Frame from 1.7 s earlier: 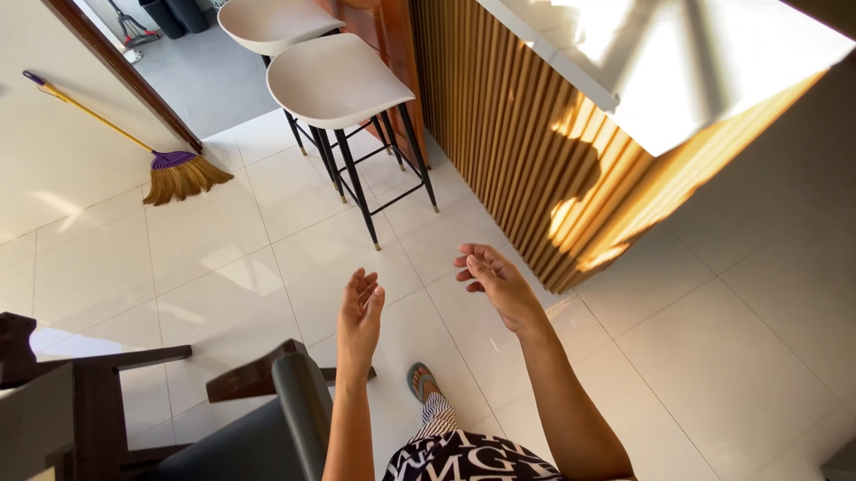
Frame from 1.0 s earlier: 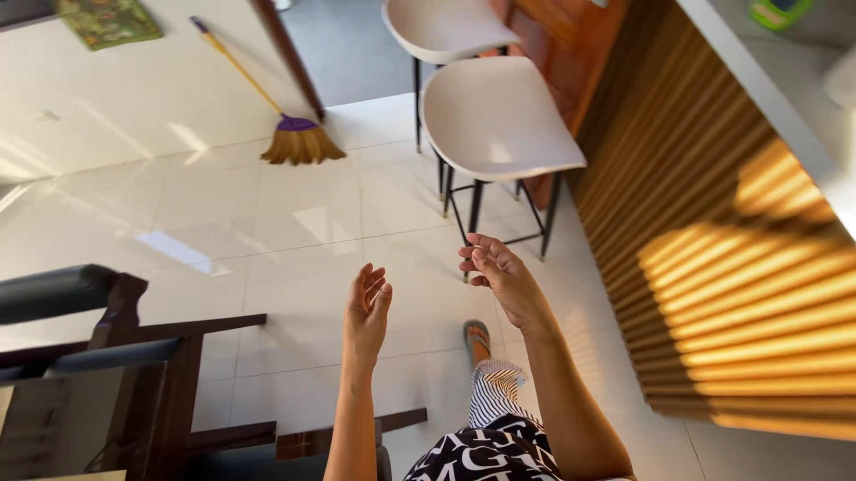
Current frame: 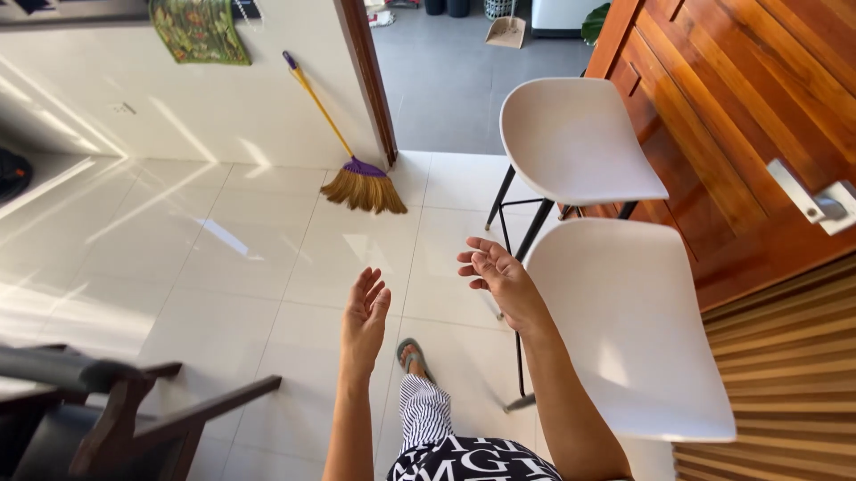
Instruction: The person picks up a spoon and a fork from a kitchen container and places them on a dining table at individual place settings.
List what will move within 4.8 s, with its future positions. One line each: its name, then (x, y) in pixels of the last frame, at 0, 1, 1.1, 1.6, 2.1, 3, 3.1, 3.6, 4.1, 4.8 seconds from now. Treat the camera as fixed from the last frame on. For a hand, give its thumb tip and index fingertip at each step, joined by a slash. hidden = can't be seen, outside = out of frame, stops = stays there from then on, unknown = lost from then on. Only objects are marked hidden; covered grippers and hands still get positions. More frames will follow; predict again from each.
left hand: (385, 292)/(370, 269) (356, 78)/(352, 71) (360, 56)/(357, 50) outside outside outside outside outside outside outside
right hand: (477, 255)/(468, 245) (425, 48)/(423, 49) (425, 28)/(422, 31) outside outside outside outside outside outside outside

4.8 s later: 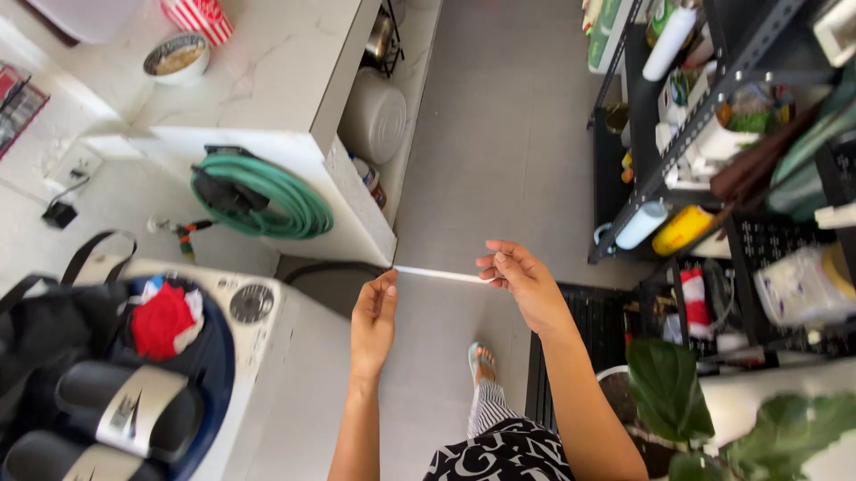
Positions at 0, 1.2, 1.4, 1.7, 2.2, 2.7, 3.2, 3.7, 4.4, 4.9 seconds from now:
left hand: (391, 287)/(397, 288) outside outside outside outside outside outside outside outside outside
right hand: (500, 255)/(488, 247) outside outside outside outside outside outside outside outside outside

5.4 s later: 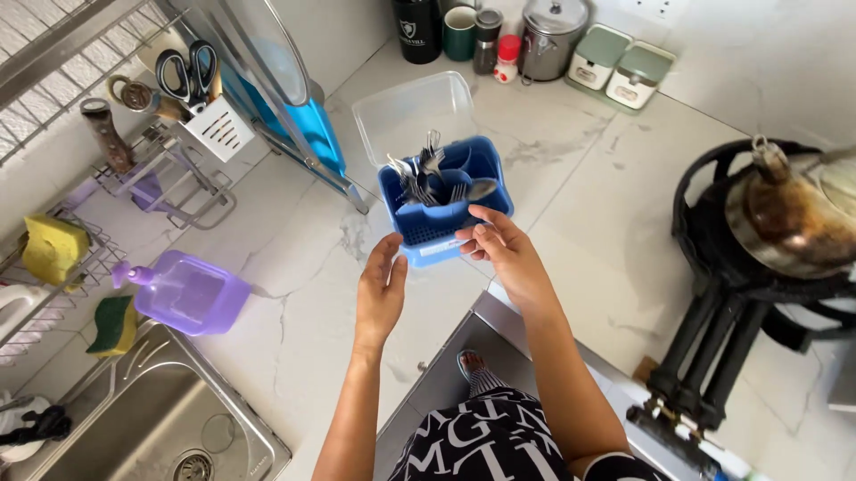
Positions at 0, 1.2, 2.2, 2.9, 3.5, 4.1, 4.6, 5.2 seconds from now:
metal spoon: hidden hidden (428, 170) (407, 182) (400, 206) (272, 328) outside outside
left hand: (402, 258)/(396, 236) (433, 174)/(437, 155) (418, 179)/(413, 168) (361, 162)/(357, 155) (423, 230)/(427, 221) (316, 360)/(318, 337) outside outside
right hand: (479, 229)/(471, 211) (448, 172)/(444, 155) (451, 171)/(448, 164) (466, 182)/(449, 186) (432, 236)/(422, 241) (335, 368)/(331, 375) outside outside

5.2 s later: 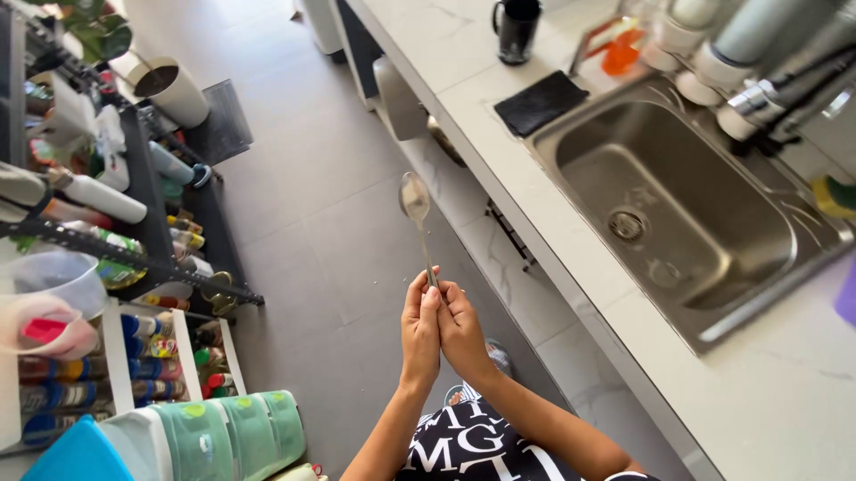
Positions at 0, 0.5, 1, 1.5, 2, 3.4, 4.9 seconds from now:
metal spoon: (423, 234) (342, 136) (301, 61) outside outside outside outside
left hand: (430, 290)/(438, 270) (359, 181)/(365, 169) (319, 95)/(326, 89) (248, 31)/(258, 26) outside outside outside
right hand: (436, 296)/(423, 291) (366, 183)/(356, 185) (325, 95)/(317, 101) (252, 30)/(248, 39) outside outside outside

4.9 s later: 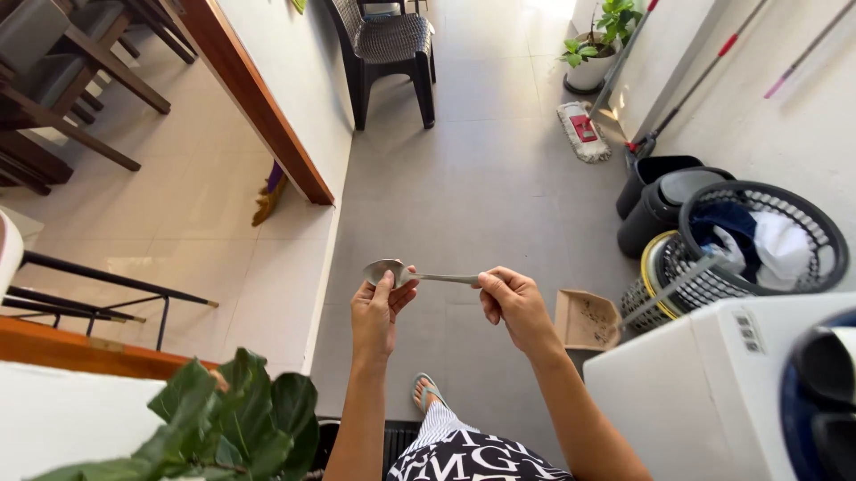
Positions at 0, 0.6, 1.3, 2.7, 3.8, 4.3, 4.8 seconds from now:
metal spoon: (425, 277) (296, 177) (193, 99) outside outside outside outside
left hand: (387, 273)/(398, 266) (250, 198)/(264, 184) (161, 124)/(158, 118) outside outside outside outside
right hand: (485, 274)/(476, 288) (338, 149)/(327, 155) (219, 66)/(213, 73) (22, 6)/(17, 13) outside outside outside

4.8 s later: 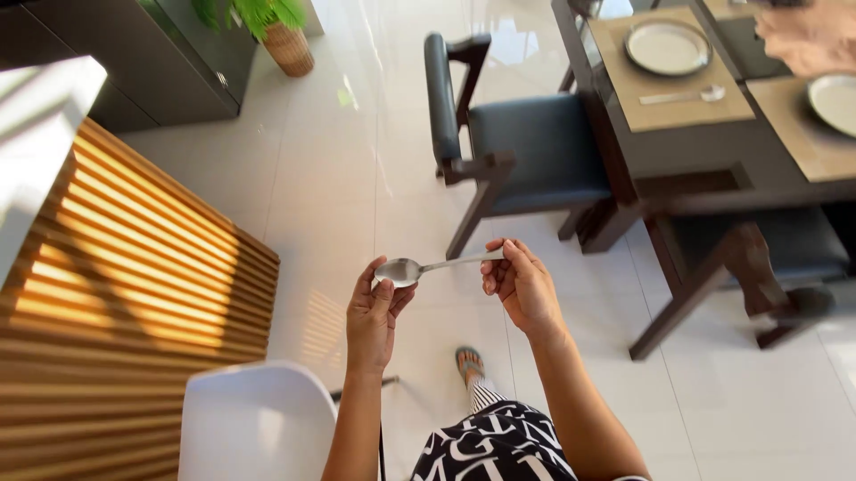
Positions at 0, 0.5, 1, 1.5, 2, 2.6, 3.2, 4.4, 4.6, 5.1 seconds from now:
metal spoon: (439, 265) (402, 125) (353, 32) outside outside outside outside outside outside outside
left hand: (387, 280)/(385, 259) (361, 139)/(361, 128) (318, 37)/(323, 32) outside outside outside outside outside outside outside
right hand: (511, 244)/(491, 248) (459, 101)/(444, 108) (401, 16)/(388, 21) outside outside outside outside outside outside outside

